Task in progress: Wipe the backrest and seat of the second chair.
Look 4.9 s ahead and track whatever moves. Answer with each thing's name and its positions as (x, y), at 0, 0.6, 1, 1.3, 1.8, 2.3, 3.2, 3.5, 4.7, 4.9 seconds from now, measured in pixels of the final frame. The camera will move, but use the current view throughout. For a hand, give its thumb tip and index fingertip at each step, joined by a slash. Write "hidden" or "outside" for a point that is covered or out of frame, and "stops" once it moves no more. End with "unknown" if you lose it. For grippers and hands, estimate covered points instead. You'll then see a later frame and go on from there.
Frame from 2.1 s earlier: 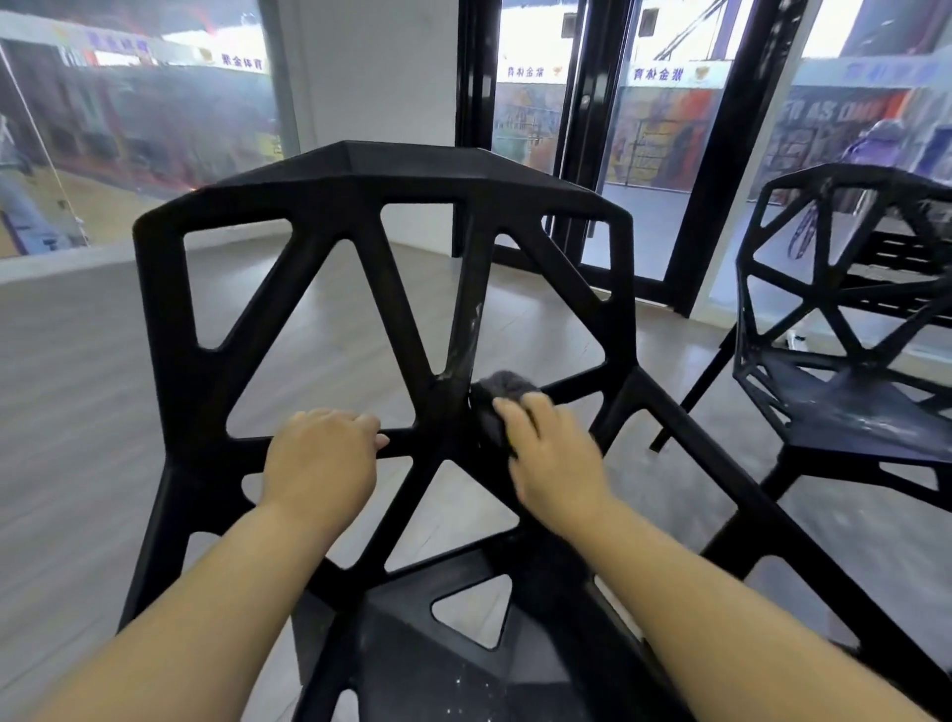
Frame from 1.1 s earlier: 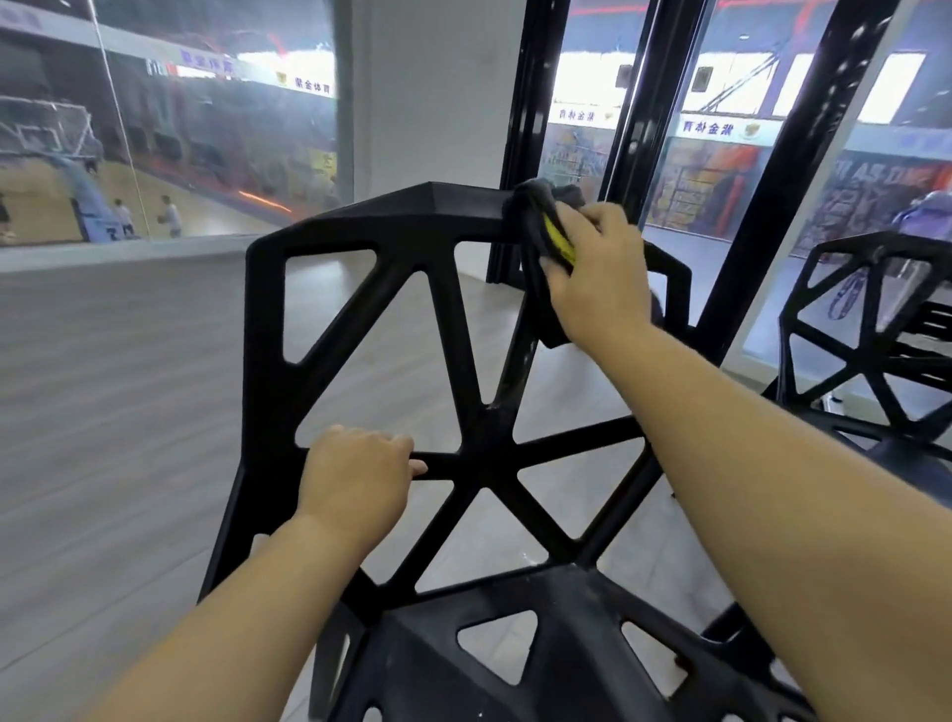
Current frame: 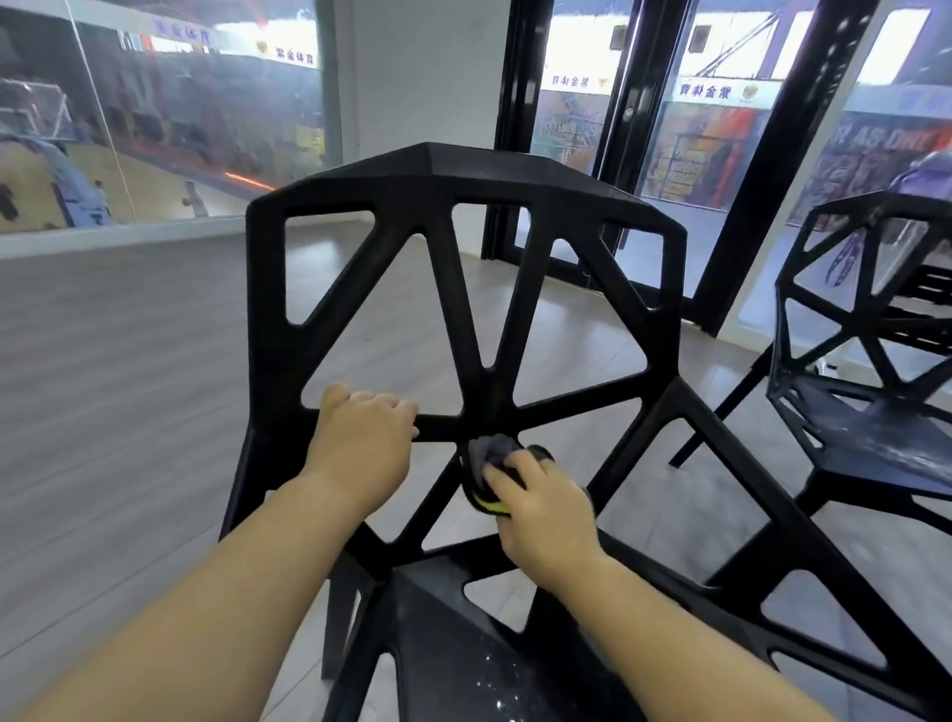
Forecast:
gray and yellow cleaning cloth: (495, 470) (490, 444) (443, 225) (470, 342) (420, 226) (355, 286) (261, 383) (314, 372) (376, 415) (448, 473)
left hand: (414, 404)/(412, 413) (358, 446)/(406, 398) (286, 445)/(252, 369) (283, 416)/(254, 371) (263, 417)/(258, 382) (244, 424)/(260, 405) (226, 454)/(242, 466) (229, 479)/(245, 496) (240, 469)/(244, 474) (239, 474)/(233, 482)
right hand: (507, 509)/(491, 471) (503, 504)/(491, 458) (447, 235)/(448, 175) (475, 382)/(461, 319) (423, 230)/(424, 192) (365, 310)/(357, 252) (292, 420)/(245, 373) (340, 419)/(310, 362) (381, 467)/(390, 399) (461, 465)/(480, 405)

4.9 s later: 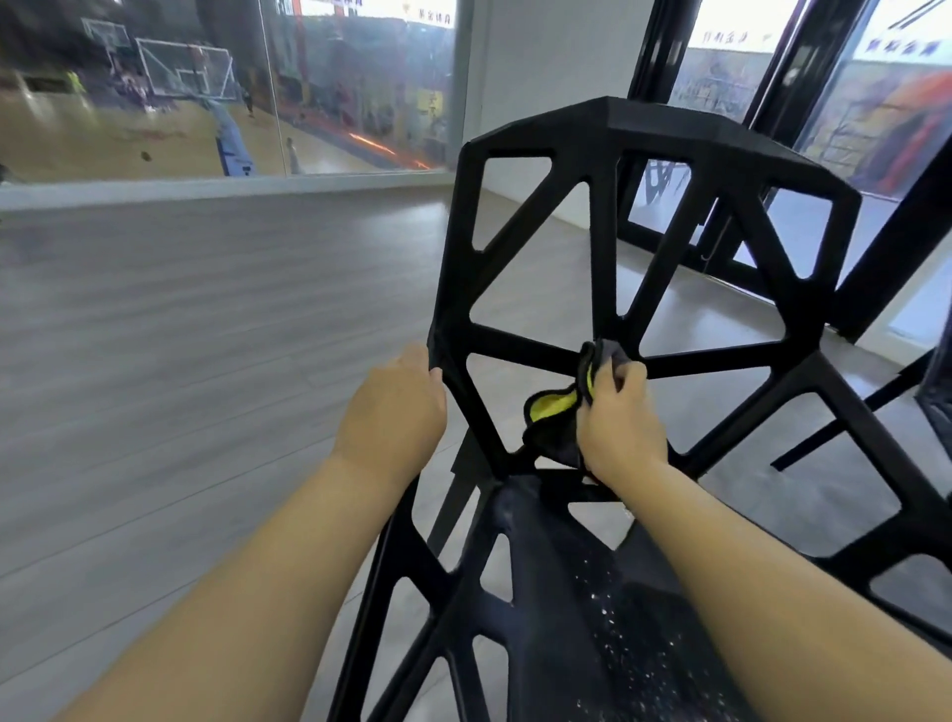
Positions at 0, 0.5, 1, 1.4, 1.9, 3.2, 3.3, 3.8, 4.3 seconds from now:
gray and yellow cleaning cloth: (573, 402) (643, 376) (558, 466) (630, 383) (698, 449) (489, 340) (497, 330) (463, 386) (446, 426)
left hand: (429, 359)/(419, 367) (479, 365)/(500, 303) (484, 368)/(503, 328) (490, 378)/(510, 332) (495, 405)/(517, 343) (432, 374)/(439, 395) (436, 365)/(443, 391) (422, 364)/(432, 396) (414, 417)/(418, 452)
right hand: (587, 396)/(610, 347) (649, 413)/(656, 353) (532, 509)/(518, 454) (653, 414)/(635, 368) (720, 474)/(700, 427) (465, 344)/(489, 299) (466, 330)/(481, 290) (444, 381)/(432, 347) (433, 430)/(439, 381)

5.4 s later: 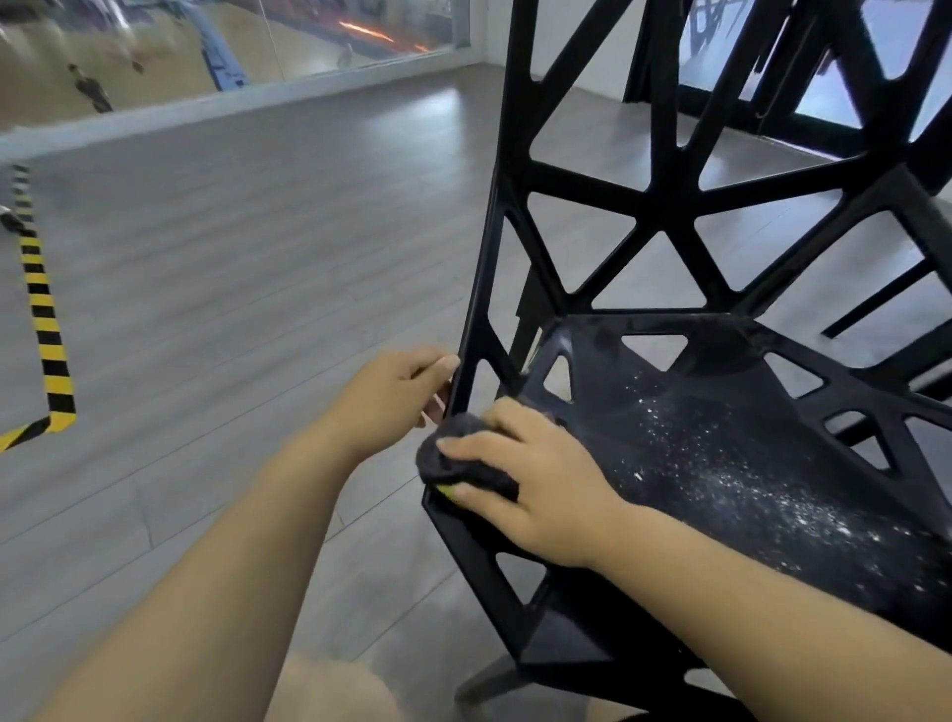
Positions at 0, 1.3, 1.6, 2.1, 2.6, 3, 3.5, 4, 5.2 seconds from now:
gray and yellow cleaning cloth: (461, 459) (590, 313) (537, 375) (539, 366) (496, 422) (532, 482) (478, 493) (533, 478) (582, 317)
left hand: (451, 354)/(467, 381) (480, 289)/(471, 315) (492, 263)/(483, 285) (463, 342)/(459, 383) (453, 347)/(450, 391) (462, 349)/(472, 381) (475, 356)/(473, 365) (470, 388)/(448, 365) (526, 351)/(527, 360)
right hand: (452, 467)/(445, 426) (574, 303)/(592, 293) (522, 357)/(542, 339) (532, 345)/(547, 330) (481, 445)/(473, 420) (523, 519)/(539, 437) (472, 479)/(471, 424) (540, 451)/(540, 413) (582, 316)/(574, 293)

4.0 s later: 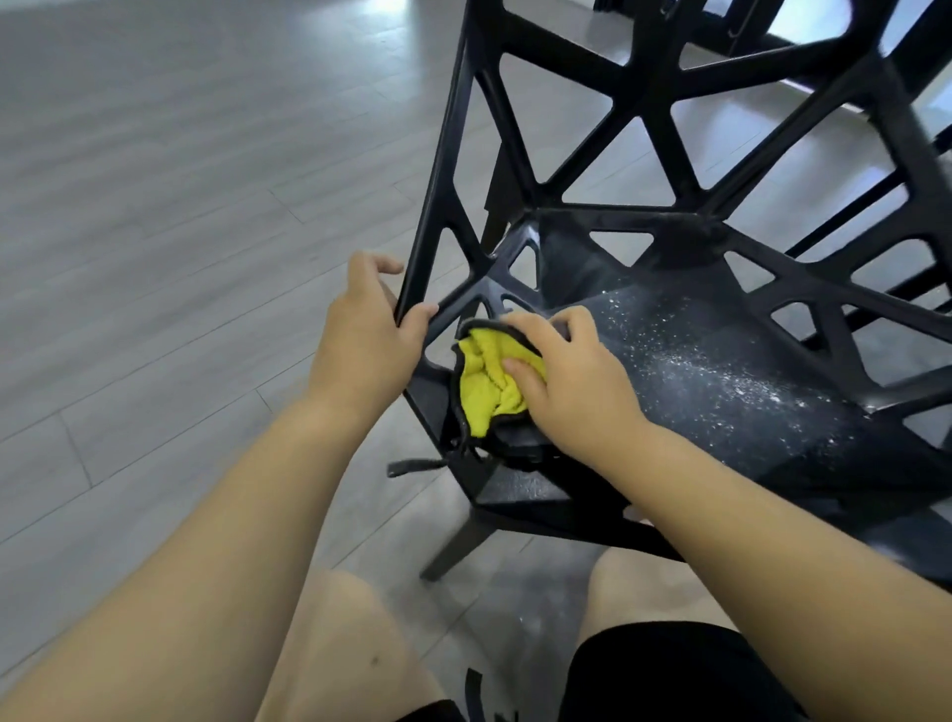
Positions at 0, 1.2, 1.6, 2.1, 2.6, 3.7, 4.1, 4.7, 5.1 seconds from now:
gray and yellow cleaning cloth: (495, 384) (548, 227) (657, 242) (704, 251) (577, 278) (652, 282) (608, 333) (601, 345) (647, 350)
left hand: (428, 289)/(402, 264) (489, 257)/(490, 266) (487, 266)/(492, 278) (487, 262)/(498, 274) (512, 229)/(520, 244) (541, 262)/(530, 251) (522, 333)/(475, 347) (503, 304)/(479, 327) (507, 308)/(482, 323)
right hand: (503, 356)/(503, 318) (548, 225)/(539, 201) (664, 215)/(666, 191) (703, 234)/(712, 208) (572, 285)/(556, 248) (640, 277)/(671, 253) (602, 343)/(601, 289) (593, 357)/(593, 302) (645, 339)/(673, 312)

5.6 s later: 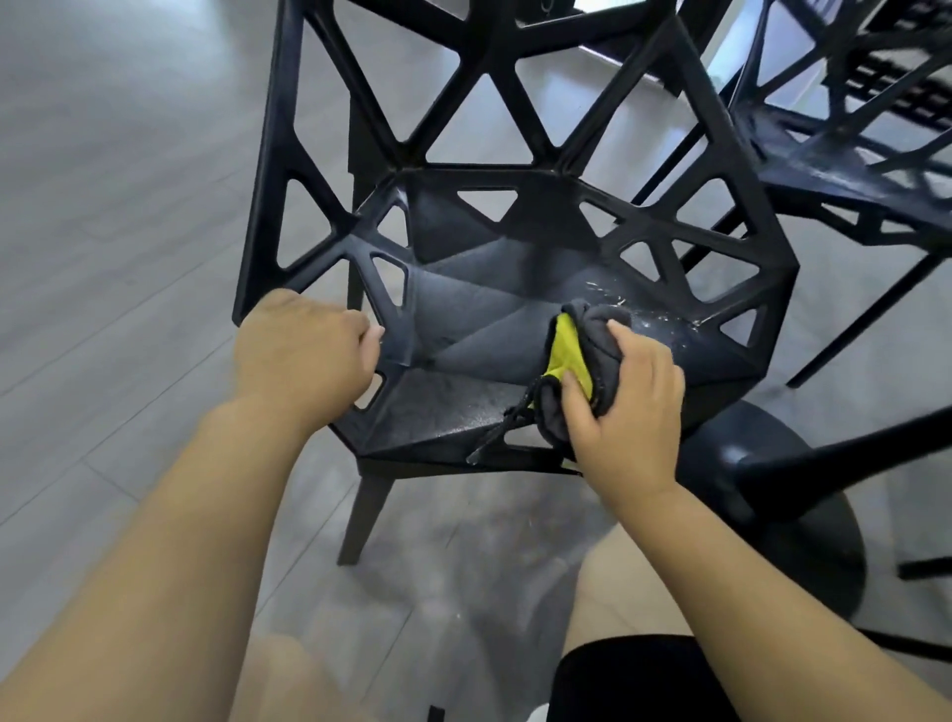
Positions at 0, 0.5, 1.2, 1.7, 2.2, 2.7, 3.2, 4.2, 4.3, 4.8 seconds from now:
gray and yellow cleaning cloth: (577, 369) (417, 407) (482, 382) (466, 333) (424, 294) (463, 310) (499, 261) (461, 199) (487, 202) (570, 238)
left hand: (364, 320)/(331, 353) (239, 324)/(213, 361) (374, 357)/(369, 341) (375, 346)/(366, 348) (347, 319)/(351, 306) (338, 325)/(348, 319) (368, 293)/(358, 295) (420, 249)/(409, 252) (420, 252)/(410, 254) (429, 258)/(425, 266)
right hand: (565, 372)/(603, 329) (405, 419)/(397, 355) (463, 382)/(455, 346) (442, 346)/(432, 312) (409, 301)/(404, 280) (442, 320)/(444, 297) (486, 261)/(484, 236) (452, 199)/(439, 177) (480, 205)/(467, 184) (557, 243)/(554, 217)

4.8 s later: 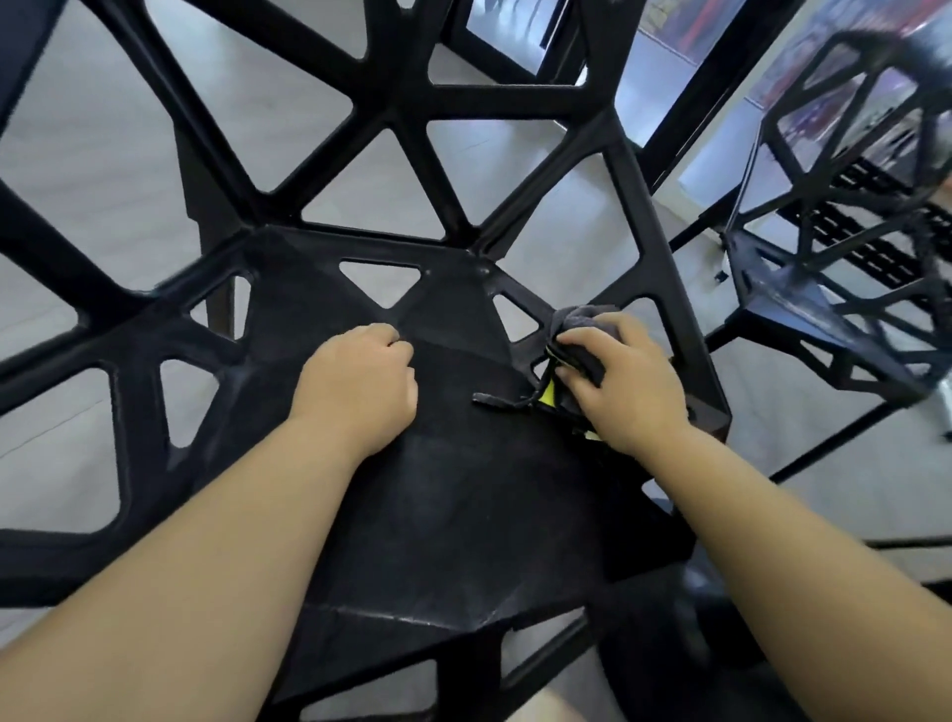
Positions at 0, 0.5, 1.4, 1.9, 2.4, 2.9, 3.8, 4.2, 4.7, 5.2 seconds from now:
gray and yellow cleaning cloth: (573, 362) (663, 403) (698, 522) (681, 528) (627, 521) (672, 361) (625, 417) (597, 576) (630, 311) (521, 365)
left hand: (405, 362)/(399, 364) (459, 403)/(453, 385) (609, 635)/(557, 468) (555, 700)/(547, 491) outside/(485, 571) (496, 460)/(474, 433) (453, 419)/(454, 392) (456, 421)/(456, 391) (455, 411)/(452, 387) (430, 391)/(415, 367)
right hand: (558, 365)/(557, 334) (657, 416)/(648, 387) (667, 526)/(691, 496) (659, 545)/(667, 511) (615, 530)/(608, 484) (688, 377)/(668, 328) (653, 436)/(637, 370) (582, 621)/(593, 543) (645, 323)/(638, 263) (528, 376)/(511, 340)

